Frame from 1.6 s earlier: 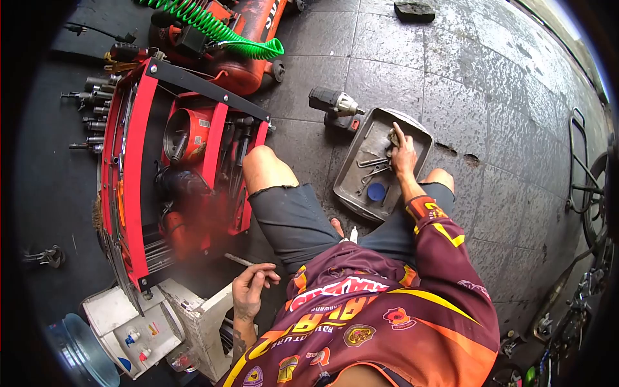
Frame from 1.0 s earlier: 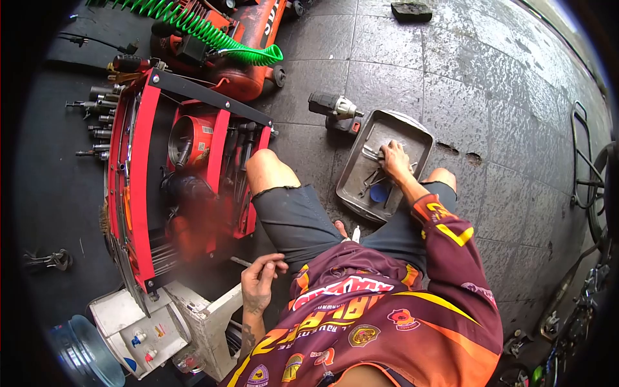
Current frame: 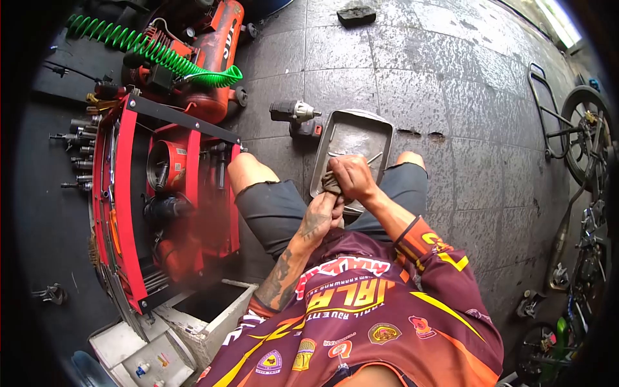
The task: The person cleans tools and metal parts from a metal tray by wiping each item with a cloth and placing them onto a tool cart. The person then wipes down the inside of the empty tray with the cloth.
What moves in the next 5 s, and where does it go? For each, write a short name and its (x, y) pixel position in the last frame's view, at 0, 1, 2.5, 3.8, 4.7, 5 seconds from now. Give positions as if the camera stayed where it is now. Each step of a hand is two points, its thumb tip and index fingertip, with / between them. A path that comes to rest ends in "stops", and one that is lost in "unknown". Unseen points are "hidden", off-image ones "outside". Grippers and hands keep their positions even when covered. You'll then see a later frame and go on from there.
dirty olive-brown cloth: (333, 181) (346, 180) (372, 177) (362, 151) (356, 144) (322, 187)
L-shaped steel socket wrench: (337, 155) (337, 155) (337, 155) (341, 156) (321, 161) (292, 157)
left hand: (335, 187)/(340, 203) (343, 166)/(340, 164) (321, 210)/(331, 226) (217, 241)/(226, 244) (303, 172)/(294, 174) (310, 181)/(307, 184)
right hand: (334, 162)/(336, 172) (354, 166)/(344, 171) (415, 177)/(385, 154) (359, 155)/(360, 147) (360, 153)/(364, 143) (317, 188)/(310, 174)

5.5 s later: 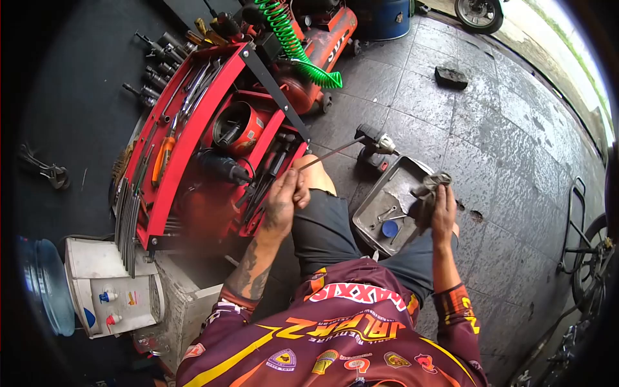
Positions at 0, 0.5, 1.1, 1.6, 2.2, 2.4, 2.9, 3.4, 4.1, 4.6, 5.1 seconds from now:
dirty olive-brown cloth: (428, 195) (356, 210) (376, 220) (403, 205) (412, 183) (415, 188) (399, 209) (379, 232) (411, 210) (403, 210) (406, 214)
L-shaped steel socket wrench: (331, 154) (363, 174) (348, 181) (380, 206) (386, 212) (388, 212) hidden hidden hidden (156, 125) hidden
left hand: (296, 169)/(303, 187) (322, 171)/(335, 167) (319, 161)/(328, 167) (374, 211)/(376, 221) (383, 222)/(380, 236) (384, 224)/(384, 236) (369, 197)/(372, 193) (373, 214)/(369, 213) (254, 184)/(257, 177) (138, 140)/(138, 141) (147, 166)/(143, 163)
right hand: (439, 186)/(432, 181) (359, 199)/(355, 207) (375, 219)/(374, 210) (434, 192)/(418, 187) (425, 179)/(413, 180) (432, 180)/(419, 182) (402, 215)/(400, 212) (386, 239)/(385, 230) (411, 203)/(404, 198) (408, 196)/(402, 203) (408, 195)/(402, 198)

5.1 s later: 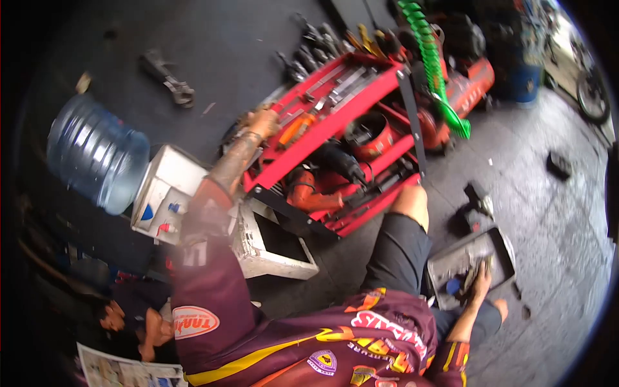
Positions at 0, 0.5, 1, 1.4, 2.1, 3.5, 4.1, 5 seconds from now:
dirty olive-brown cloth: (474, 278) (500, 288) (493, 289) (495, 286) (537, 306) (462, 267) (450, 265) (446, 273)
long steel rod tool: (472, 278) (472, 278) (472, 278) (468, 272) (491, 247) hidden (469, 222) (474, 230)
left hand: (278, 127)/(274, 124) (265, 103)/(266, 99) (259, 201)/(268, 200) (294, 212)/(300, 214) (465, 268)/(460, 274) (483, 233)/(485, 246) (453, 184)/(456, 203) (465, 213)/(460, 234)
right hand: (484, 261)/(478, 261) (512, 278)/(510, 280) (480, 278)/(481, 277) (477, 279)/(480, 276) (545, 309)/(544, 296) (471, 267)/(458, 269) (452, 263)/(444, 267) (446, 270)/(441, 272)

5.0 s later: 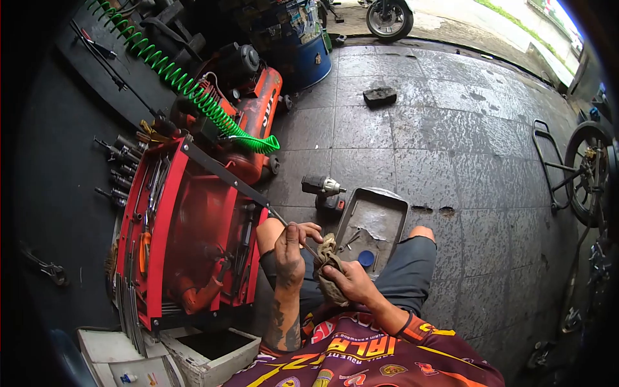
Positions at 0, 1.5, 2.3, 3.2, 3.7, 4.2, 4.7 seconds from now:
dirty olive-brown cloth: (331, 269) (373, 235) (374, 238) (378, 258) (418, 253) (365, 233) (378, 205)
round blue cap: (366, 258) (366, 258) (366, 258) (366, 258) (366, 258) (370, 240) (374, 221)
long steel rod tool: (298, 237) hidden (384, 226) (234, 261) (242, 240) hidden hidden
left hand: (292, 223)/(305, 240) (353, 264)/(352, 262) (330, 238)/(339, 241) (231, 259)/(237, 259) (246, 252)/(245, 249) (254, 273)/(252, 268) (256, 293)/(256, 288)
right hand: (326, 268)/(328, 271) (381, 227)/(371, 231) (381, 222)/(369, 229) (389, 238)/(379, 240) (434, 230)/(422, 235) (365, 243)/(369, 234) (375, 222)/(387, 207)

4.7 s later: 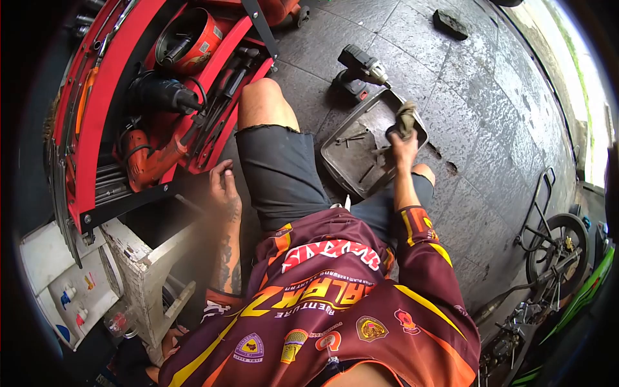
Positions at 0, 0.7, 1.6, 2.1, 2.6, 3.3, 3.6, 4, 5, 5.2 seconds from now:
dirty olive-brown cloth: (405, 121) (474, 189) (369, 142) (357, 151) (371, 159) (359, 152) (418, 151) (375, 174) (416, 168) (392, 163)
round blue cap: (392, 134) (438, 205) stops
small steel spanner: (355, 136) (355, 136) (355, 136) (354, 141) (355, 142) (359, 147) (362, 150) (360, 163) (330, 172) (222, 66)
left hand: (228, 170)/(229, 162) (223, 165)/(223, 155) (242, 170)/(246, 157) (232, 172)/(238, 160) (356, 173)/(358, 161) (353, 174)/(356, 167) (363, 174)/(357, 183) (369, 182)/(365, 182) (338, 183)/(330, 179) (223, 66)/(221, 70)
right hand: (393, 136)/(412, 129) (463, 192)/(473, 193) (373, 152)/(373, 146) (363, 160)/(360, 156) (373, 177)/(369, 160) (378, 142)/(362, 142) (441, 145)/(425, 137) (388, 161)/(379, 159) (433, 152)/(428, 146) (419, 142)/(406, 139)

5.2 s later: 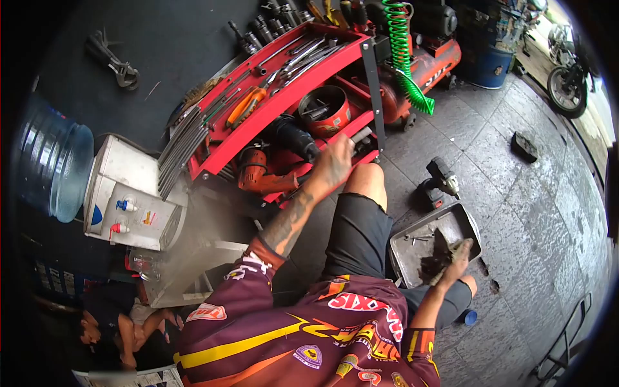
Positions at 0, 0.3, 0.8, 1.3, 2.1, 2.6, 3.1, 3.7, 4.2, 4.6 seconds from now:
dirty olive-brown cloth: (442, 258) (459, 263) (436, 242) (431, 257) (462, 264) (456, 260) (453, 257) (415, 274) (416, 270) (428, 253)
small steel wrench: (419, 238) (419, 238) (419, 238) (410, 242) (416, 201) hidden hidden (427, 247) (427, 243) hidden
left hand: (353, 142)/(349, 144) (327, 105)/(319, 106) (344, 217)/(349, 221) (412, 233)/(417, 223) (423, 219)/(424, 229) (423, 279)/(427, 280) (429, 268)/(432, 261) (432, 255)/(424, 247) (419, 260)/(413, 251) (417, 273)/(413, 265)
right hand: (468, 245)/(459, 242) (476, 260)/(472, 259) (429, 239)/(431, 229) (431, 251)/(436, 244) (464, 263)/(468, 254) (471, 261)/(471, 251) (458, 257)/(456, 251) (418, 274)/(416, 267) (422, 260)/(424, 262) (447, 239)/(441, 244)

